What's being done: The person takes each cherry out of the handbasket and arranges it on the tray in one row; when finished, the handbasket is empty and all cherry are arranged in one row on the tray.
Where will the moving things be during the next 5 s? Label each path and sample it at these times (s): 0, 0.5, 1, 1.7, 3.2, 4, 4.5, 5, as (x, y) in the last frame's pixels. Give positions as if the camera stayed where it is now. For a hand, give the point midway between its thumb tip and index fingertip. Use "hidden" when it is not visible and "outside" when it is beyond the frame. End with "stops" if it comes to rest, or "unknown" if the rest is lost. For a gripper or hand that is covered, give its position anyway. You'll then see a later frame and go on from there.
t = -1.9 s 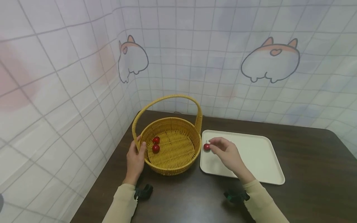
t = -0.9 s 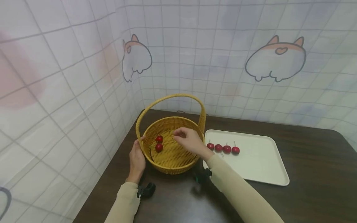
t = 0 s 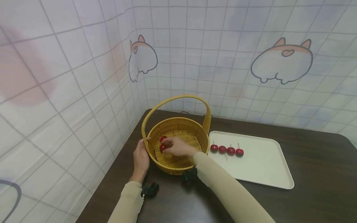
red cherry: (163, 148) (164, 151) (164, 154) (187, 146) (236, 143) (253, 146) (253, 151) (249, 153)
right hand: (162, 146) (163, 150) (163, 154) (184, 146) (231, 142) (247, 145) (247, 150) (244, 152)

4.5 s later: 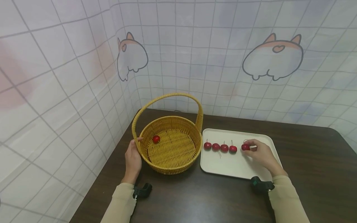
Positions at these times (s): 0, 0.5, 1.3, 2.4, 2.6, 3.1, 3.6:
right hand: (240, 147) (237, 149) (237, 149) (212, 139) (198, 138) (177, 133) (167, 129)

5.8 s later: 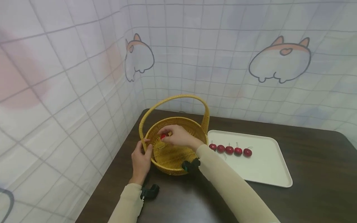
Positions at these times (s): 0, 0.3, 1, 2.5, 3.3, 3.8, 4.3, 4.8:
red cherry: (164, 137) (170, 136) (199, 145) (259, 151) (260, 155) stops
right hand: (161, 136) (167, 136) (196, 143) (252, 147) (254, 152) stops

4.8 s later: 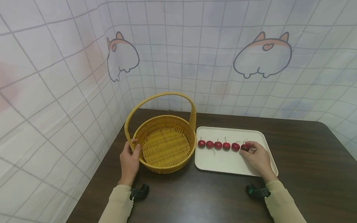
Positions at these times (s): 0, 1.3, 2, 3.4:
left hand: (140, 141) (139, 143) (165, 130) (216, 107)
right hand: (240, 146) (248, 139) (257, 132) (239, 114)

